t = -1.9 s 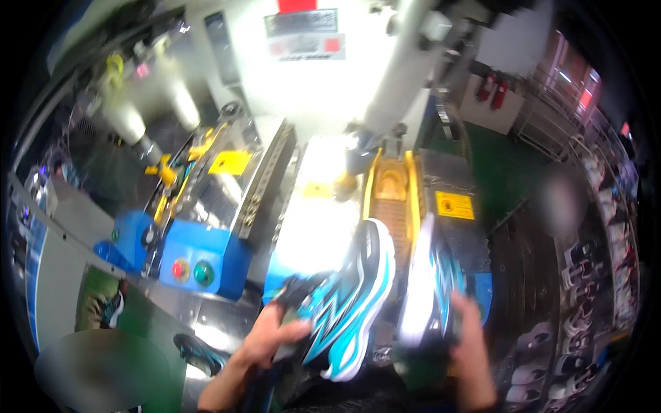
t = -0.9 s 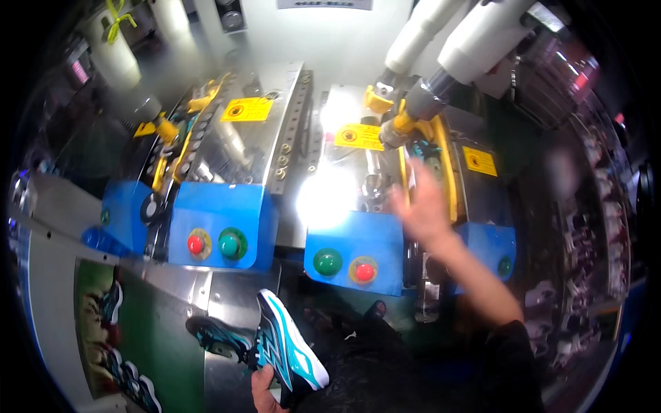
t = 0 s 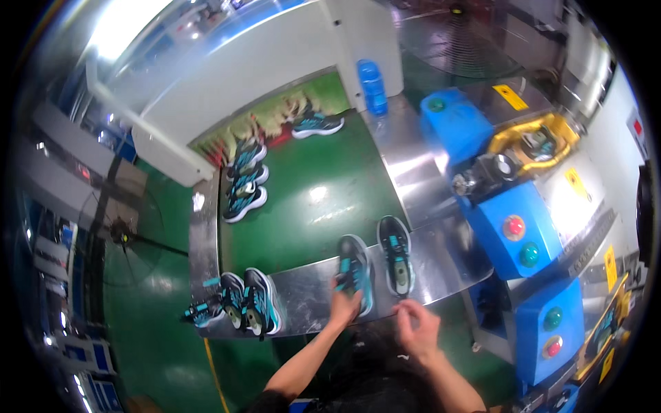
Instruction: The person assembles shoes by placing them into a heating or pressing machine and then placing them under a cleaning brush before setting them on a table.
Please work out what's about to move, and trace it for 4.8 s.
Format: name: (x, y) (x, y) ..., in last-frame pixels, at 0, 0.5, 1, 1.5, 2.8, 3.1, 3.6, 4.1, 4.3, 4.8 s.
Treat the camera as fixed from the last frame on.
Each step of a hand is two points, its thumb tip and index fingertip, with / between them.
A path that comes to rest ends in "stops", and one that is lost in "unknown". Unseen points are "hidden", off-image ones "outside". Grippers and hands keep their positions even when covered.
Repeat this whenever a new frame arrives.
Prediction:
black and teal sneaker: (353, 275) (390, 271) stops
black and teal sneaker: (537, 142) (537, 142) (537, 142) (537, 142) (591, 193) (463, 174) (386, 219) (447, 313) outside outside
black and teal sneaker: (317, 125) (317, 125) (313, 125) (318, 262) (553, 311) (563, 216) (558, 212) (585, 249) stops
left hand: (360, 292)/(343, 277) (311, 231)/(303, 216) (276, 235)/(277, 222) (300, 232)/(334, 247) (552, 184)/(543, 185) (403, 178)/(409, 173) (351, 235)/(359, 229) (376, 319)/(378, 294) (382, 403)/(384, 368) (287, 412)/(309, 399)
right hand: (403, 312)/(404, 305) (338, 198)/(344, 179) (317, 131)/(323, 115) (336, 296)/(316, 250) (534, 353)/(542, 342) (575, 216)/(567, 219) (557, 204)/(573, 212) (487, 379)/(524, 360) (444, 412)/(472, 376) (358, 401)/(358, 386)

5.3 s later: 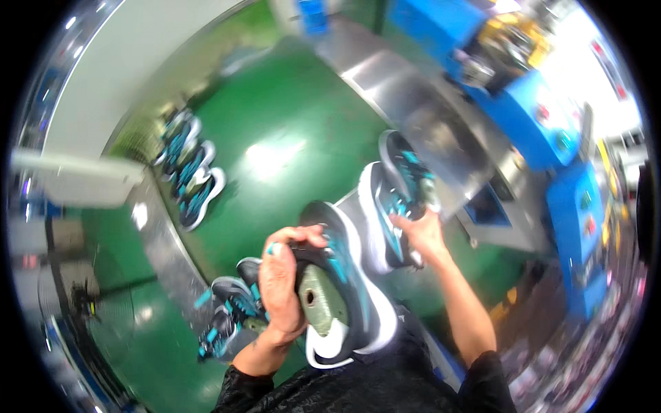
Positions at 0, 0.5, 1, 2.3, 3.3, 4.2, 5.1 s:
black and teal sneaker: (386, 219) outside outside hidden hidden hidden hidden
black and teal sneaker: hidden hidden hidden hidden (624, 117) hidden (363, 134)
black and teal sneaker: (201, 198) hidden hidden (122, 212) (551, 237) (594, 186) (592, 91)
left hand: (281, 246)/(308, 235) (564, 362)/(524, 363) outside (152, 234)/(150, 221) (543, 182)/(530, 99) (618, 112)/(563, 74) (283, 160)/(287, 158)
right hand: (396, 224)/(413, 210) outside outside (118, 203)/(121, 188) (561, 300)/(560, 274) (617, 202)/(605, 193) (567, 88)/(582, 90)

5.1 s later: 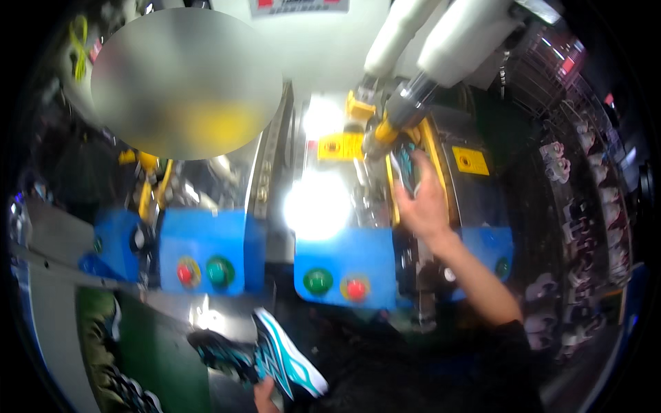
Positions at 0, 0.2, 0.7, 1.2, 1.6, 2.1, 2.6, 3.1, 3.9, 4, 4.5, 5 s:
black and teal sneaker: (286, 358) (285, 363) (238, 411) (220, 369) stops
black and teal sneaker: hidden hidden hidden (192, 172) (192, 172) (192, 172) (192, 172) (192, 172) (152, 204) (143, 241) (158, 341) (170, 337)
black and teal sneaker: (406, 165) (424, 162) (424, 162) (424, 162) (424, 162) (424, 162) (424, 162) (424, 162) hidden hidden hidden hidden
black and teal sneaker: (114, 320) (114, 320) (114, 320) (114, 320) (114, 320) (136, 350) (163, 407) (246, 352) (195, 244) (194, 208) (210, 174) (193, 175)
left hand: (267, 388)/(266, 378) (270, 385)/(270, 374) outside (239, 386)/(224, 381) (198, 409)/(186, 406) outside/(197, 412) outside/(168, 402) (204, 340)/(193, 327) (134, 228)/(143, 219) (124, 278)/(132, 265) (175, 376)/(174, 375) (171, 375)/(170, 363)
right hand: (382, 190)/(400, 159) (276, 275)/(272, 236) outside outside (148, 391)/(136, 380) (140, 346)/(127, 338) outside/(151, 402) (263, 374)/(260, 337) (198, 247)/(211, 238) (192, 196)/(195, 205) (202, 171)/(212, 153) (228, 270)/(217, 229)

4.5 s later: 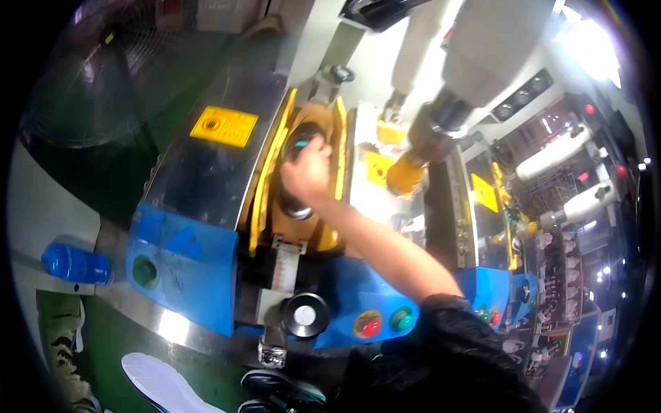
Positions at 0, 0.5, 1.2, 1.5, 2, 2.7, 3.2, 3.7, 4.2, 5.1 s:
black and teal sneaker: (258, 408) (258, 408) (258, 408) (258, 408) outside hidden hidden hidden hidden hidden
black and teal sneaker: (170, 387) (232, 403) outside outside outside outside outside hidden hidden hidden
black and teal sneaker: (302, 170) (323, 174) (323, 174) hidden hidden hidden hidden hidden hidden hidden
right hand: (295, 164)/(315, 145) (365, 317)/(378, 270) outside outside outside outside outside outside outside outside

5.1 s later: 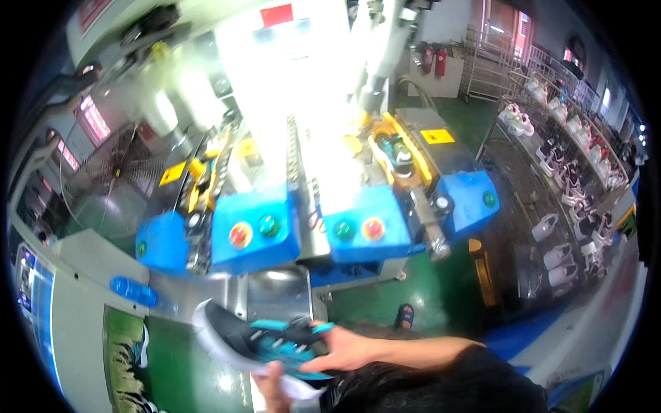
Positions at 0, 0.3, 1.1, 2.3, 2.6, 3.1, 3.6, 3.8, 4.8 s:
black and teal sneaker: (395, 153) (395, 153) (389, 187) (327, 356) (308, 384) (284, 405) (260, 382) stops
black and teal sneaker: (263, 346) (439, 237) (431, 192) (409, 170) (409, 170) hidden hidden hidden hidden
black and teal sneaker: (140, 349) (140, 349) (140, 349) (140, 349) (140, 349) (140, 349) (140, 349) (146, 315) (207, 403)
left hand: (272, 368)/(252, 341) (389, 224)/(358, 207) (381, 209)/(354, 203) (310, 385)/(315, 380) outside (318, 391)/(296, 409) outside outside outside/(208, 402)
right hand: (306, 370)/(286, 338) (465, 253)/(457, 239) (447, 176)/(440, 179) (321, 266)/(314, 240) (312, 354)/(303, 341) (329, 380)/(325, 380) (184, 391)/(168, 381) (146, 315)/(131, 315) outside/(242, 404)

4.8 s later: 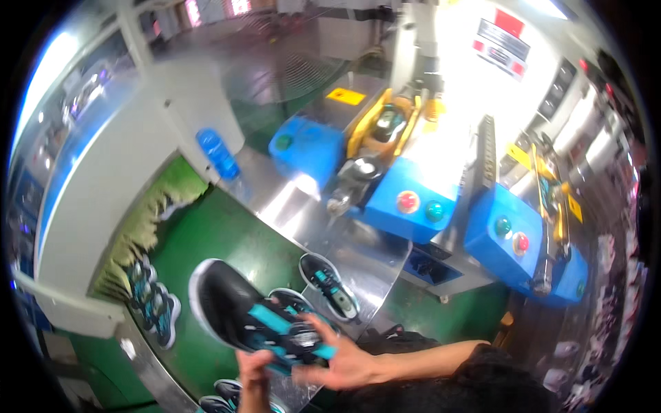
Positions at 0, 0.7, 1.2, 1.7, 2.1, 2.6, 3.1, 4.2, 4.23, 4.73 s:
black and teal sneaker: (291, 303) (291, 303) (291, 303) (291, 303) (291, 303) (291, 303) (291, 303) outside outside hidden
black and teal sneaker: (388, 124) (381, 114) (286, 127) (244, 258) (274, 218) (324, 260) outside hidden hidden hidden
black and teal sneaker: (258, 315) (405, 186) (377, 124) (374, 124) (386, 120) (418, 109) (418, 109) hidden hidden hidden
left hand: (264, 360)/(254, 314) (372, 132)/(361, 126) (246, 181)/(250, 177) (246, 308)/(232, 304) (270, 279)/(251, 272) (278, 316)/(270, 301) outside unknown
right hand: (307, 385)/(300, 325) (424, 250)/(437, 214) (395, 119)/(388, 128) (372, 121)/(390, 106) (372, 116)/(390, 104) (437, 267)/(453, 223) (411, 399)/(382, 398) unknown

